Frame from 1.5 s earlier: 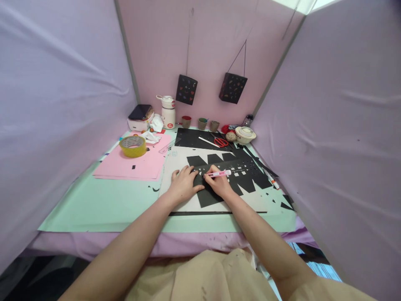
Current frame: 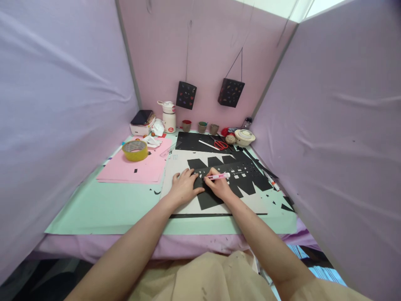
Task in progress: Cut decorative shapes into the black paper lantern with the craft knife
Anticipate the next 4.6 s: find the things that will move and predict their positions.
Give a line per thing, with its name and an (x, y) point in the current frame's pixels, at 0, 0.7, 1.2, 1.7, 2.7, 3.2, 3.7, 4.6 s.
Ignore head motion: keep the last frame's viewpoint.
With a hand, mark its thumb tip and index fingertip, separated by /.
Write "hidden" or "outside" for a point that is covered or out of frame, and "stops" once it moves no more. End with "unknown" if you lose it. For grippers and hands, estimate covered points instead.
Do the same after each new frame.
pink craft knife: (217, 176) (218, 176) (219, 170) (216, 167) stops

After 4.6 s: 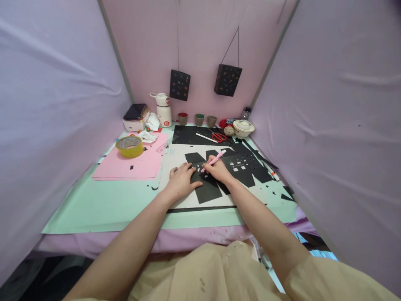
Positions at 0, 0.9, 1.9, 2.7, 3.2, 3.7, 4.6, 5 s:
right hand: (204, 165)/(209, 166) (202, 166)/(208, 167) (204, 166)/(209, 167) (205, 162)/(210, 166) (202, 167)/(204, 171) (203, 169)/(203, 172) stops

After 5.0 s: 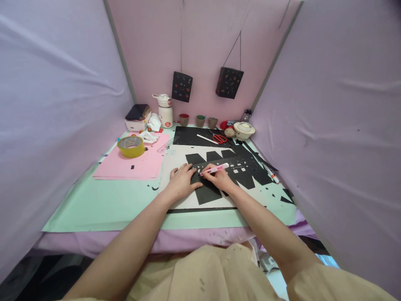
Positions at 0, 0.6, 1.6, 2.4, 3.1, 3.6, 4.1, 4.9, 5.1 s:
pink craft knife: (216, 169) (216, 170) (218, 170) (217, 170) (216, 170) (217, 171) (218, 170) (215, 158) (213, 161)
right hand: (203, 173)/(202, 175) (203, 173)/(203, 175) (205, 174)/(206, 176) (204, 173)/(204, 174) (202, 173)/(202, 175) (204, 174)/(202, 175) (205, 174)/(205, 175) (203, 166)/(202, 167) (205, 171)/(205, 169)

